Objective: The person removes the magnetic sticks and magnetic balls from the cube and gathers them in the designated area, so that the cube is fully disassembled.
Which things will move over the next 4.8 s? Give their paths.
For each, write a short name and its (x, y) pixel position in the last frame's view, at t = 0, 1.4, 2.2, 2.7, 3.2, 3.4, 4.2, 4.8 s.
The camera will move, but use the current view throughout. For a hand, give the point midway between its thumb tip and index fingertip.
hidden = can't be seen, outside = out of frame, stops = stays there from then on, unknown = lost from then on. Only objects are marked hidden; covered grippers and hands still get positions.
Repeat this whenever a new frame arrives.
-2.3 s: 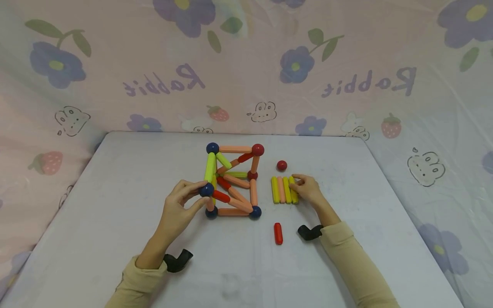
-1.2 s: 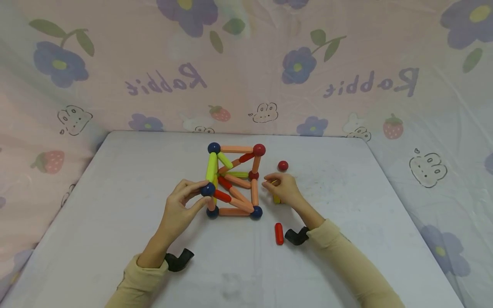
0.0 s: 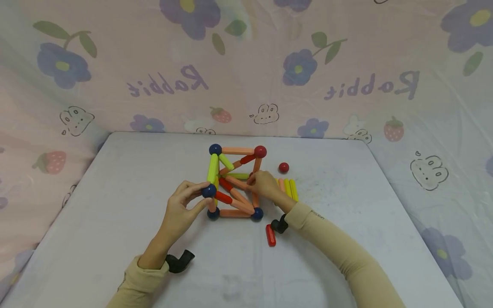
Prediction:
long pink magnetic stick: (238, 183) (263, 182) (299, 185) (300, 191) stops
right hand: (248, 188) (269, 191) (302, 195) (304, 198) (303, 196) (295, 195) (243, 171) (223, 160)

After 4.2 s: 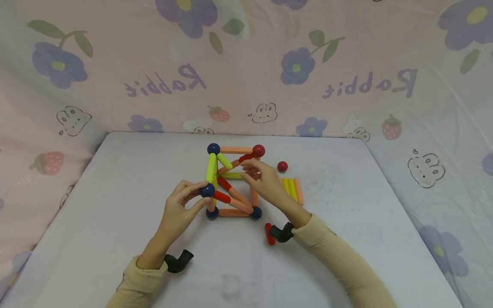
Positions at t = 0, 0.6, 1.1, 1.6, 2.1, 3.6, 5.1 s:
short lime-green magnetic stick: (224, 161) (224, 161) (224, 160) (224, 160) (236, 171) (281, 217) (289, 230)
right hand: (242, 171) (221, 159) (223, 157) (224, 159) (232, 170) (280, 218) (275, 236)

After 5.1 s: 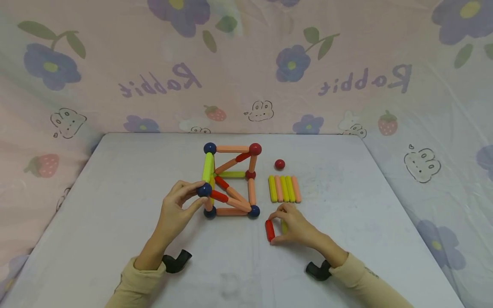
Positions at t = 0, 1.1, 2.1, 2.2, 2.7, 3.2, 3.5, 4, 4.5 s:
magnetic stick-and-ball cube frame: (231, 181) (231, 181) (231, 181) (231, 181) (228, 180) (223, 180) (221, 181) (221, 180) (224, 183)
dark blue magnetic ball: (204, 190) (204, 190) (204, 191) (204, 191) (208, 194) (213, 198) (220, 200) (237, 195) (249, 190)
long lime-green magnetic stick: (208, 168) (208, 168) (208, 168) (208, 168) (206, 171) (203, 177) (205, 180) (213, 185) (223, 186)
left hand: (206, 194) (203, 188) (210, 145) (210, 145) (202, 149) (193, 157) (190, 164) (191, 176) (196, 186)
right hand: (273, 235) (270, 216) (204, 192) (204, 192) (208, 195) (213, 199) (219, 201) (234, 196) (247, 191)

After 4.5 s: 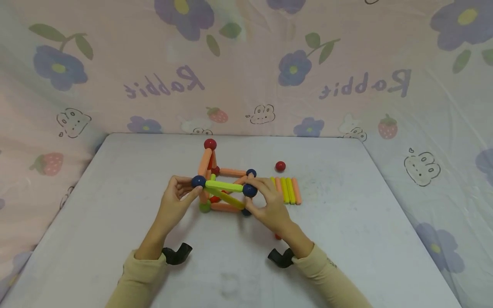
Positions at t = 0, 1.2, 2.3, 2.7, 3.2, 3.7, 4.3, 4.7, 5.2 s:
dark blue magnetic ball: (250, 190) (257, 188) (263, 187) (279, 181) (292, 166) stops
right hand: (248, 191) (253, 188) (256, 187) (270, 183) (293, 167) (294, 166) (292, 166) (296, 163) (278, 169)

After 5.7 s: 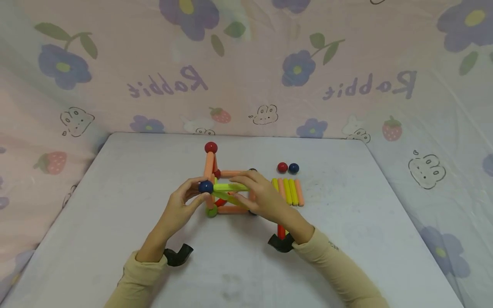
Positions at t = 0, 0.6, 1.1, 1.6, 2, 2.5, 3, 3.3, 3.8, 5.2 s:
long lime-green magnetic stick: (231, 187) (228, 186) (231, 186) (256, 187) (272, 186) (292, 187) (304, 186) (307, 189) stops
right hand: (233, 189) (216, 190) (223, 190) (244, 184) (264, 182) (286, 182) (302, 178) (305, 178) (306, 181) (265, 202)

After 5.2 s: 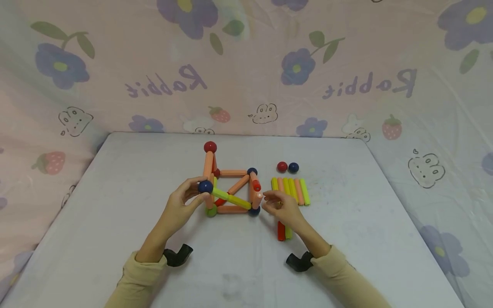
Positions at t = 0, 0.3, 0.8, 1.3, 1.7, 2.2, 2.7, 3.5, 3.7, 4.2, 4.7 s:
long pink magnetic stick: (257, 200) (257, 199) (261, 199) (272, 192) (287, 187) (302, 184) (309, 186) (311, 190) (311, 191) (310, 190) (308, 182)
right hand: (265, 202) (255, 206) (257, 207) (268, 200) (284, 194) (302, 187) (310, 190) (313, 193) (313, 193) (314, 192) (301, 191)

